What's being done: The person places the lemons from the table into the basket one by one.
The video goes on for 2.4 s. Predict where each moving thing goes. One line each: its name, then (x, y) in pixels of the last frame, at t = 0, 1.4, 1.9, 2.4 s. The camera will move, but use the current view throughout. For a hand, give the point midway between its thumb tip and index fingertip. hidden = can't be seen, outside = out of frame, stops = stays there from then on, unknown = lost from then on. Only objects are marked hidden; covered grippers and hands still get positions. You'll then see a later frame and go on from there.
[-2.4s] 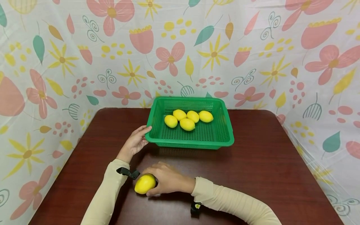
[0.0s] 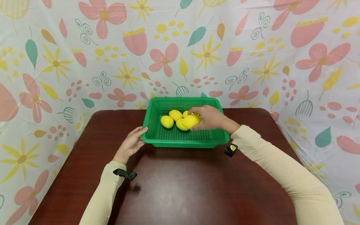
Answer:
yellow lemon: (191, 121) (200, 123) stops
right hand: (195, 123) (203, 122) (204, 121) (203, 117)

